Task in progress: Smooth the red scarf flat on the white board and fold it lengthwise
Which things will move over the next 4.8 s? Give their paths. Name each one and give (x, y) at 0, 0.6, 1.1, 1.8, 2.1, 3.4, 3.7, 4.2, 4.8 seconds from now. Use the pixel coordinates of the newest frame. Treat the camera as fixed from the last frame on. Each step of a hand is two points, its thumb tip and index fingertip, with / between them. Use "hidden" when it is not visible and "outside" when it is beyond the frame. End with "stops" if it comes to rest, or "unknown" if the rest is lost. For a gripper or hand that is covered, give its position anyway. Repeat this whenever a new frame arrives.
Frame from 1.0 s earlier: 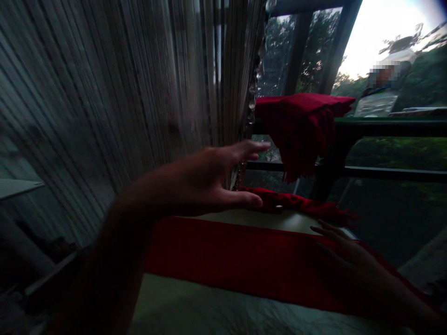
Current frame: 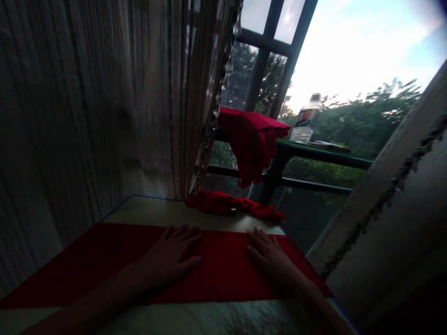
flat folded red scarf: (213, 267) (216, 264) (212, 265) (212, 264) (210, 265) (214, 258) (213, 258) (214, 259) (215, 263)
left hand: (204, 258)/(205, 234) (200, 249)/(202, 227) (203, 259)/(204, 232) (203, 258)/(204, 231) (203, 258)/(202, 230) (196, 252)/(199, 229) stops
right hand: (248, 248)/(249, 233) (252, 245)/(253, 231) (251, 250)/(250, 234) (256, 248)/(255, 234) (263, 244)/(261, 231) (256, 238)/(254, 225) (254, 243)/(252, 231) (244, 245)/(241, 232) (249, 242)/(246, 228)

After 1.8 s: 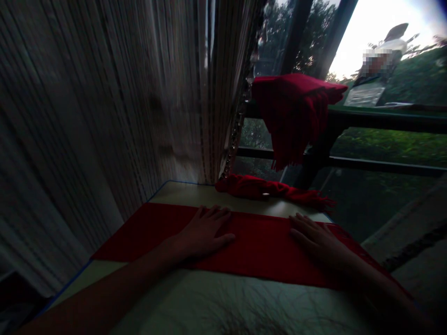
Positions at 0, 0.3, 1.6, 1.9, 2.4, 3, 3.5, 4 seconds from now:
left hand: (238, 238)/(235, 213) (237, 238)/(233, 213) (228, 233)/(230, 211) stops
right hand: (292, 234)/(289, 219) (300, 230)/(297, 217) (292, 223)/(288, 210) (290, 228)/(286, 216) (279, 229)/(274, 216) (284, 227)/(279, 212) (288, 226)/(284, 212) (307, 223)/(306, 214)

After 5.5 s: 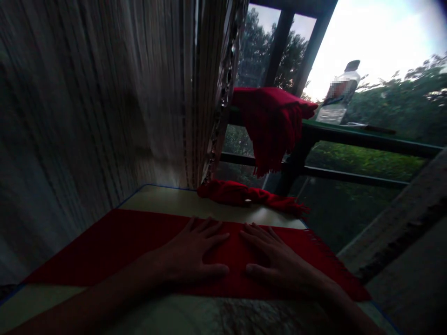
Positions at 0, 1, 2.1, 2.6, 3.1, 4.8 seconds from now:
left hand: (232, 276)/(232, 235) (225, 263)/(224, 229) (220, 255)/(219, 225) (220, 255)/(216, 222) (215, 248)/(211, 219) (211, 245)/(209, 217)
right hand: (245, 270)/(240, 232) (257, 244)/(256, 224) (277, 236)/(274, 219) (286, 239)/(281, 226) (285, 240)/(282, 227) unknown

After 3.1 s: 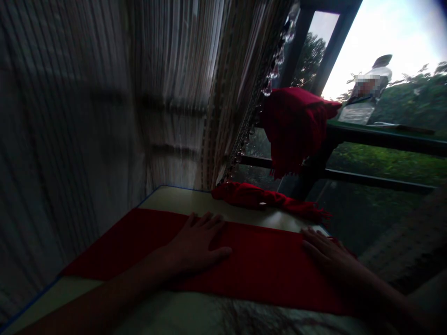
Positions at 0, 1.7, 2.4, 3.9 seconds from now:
left hand: (233, 250)/(227, 220) (229, 246)/(225, 218) (226, 245)/(224, 218) (229, 256)/(224, 218)

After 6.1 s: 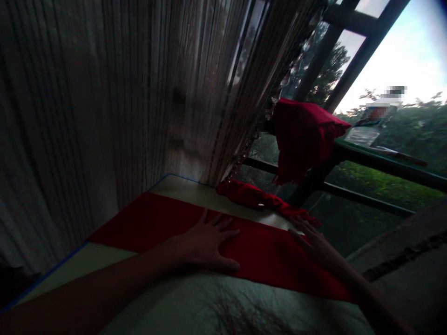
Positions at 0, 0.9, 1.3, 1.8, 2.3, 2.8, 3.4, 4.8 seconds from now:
left hand: (241, 274)/(241, 232) (229, 235)/(225, 213) stops

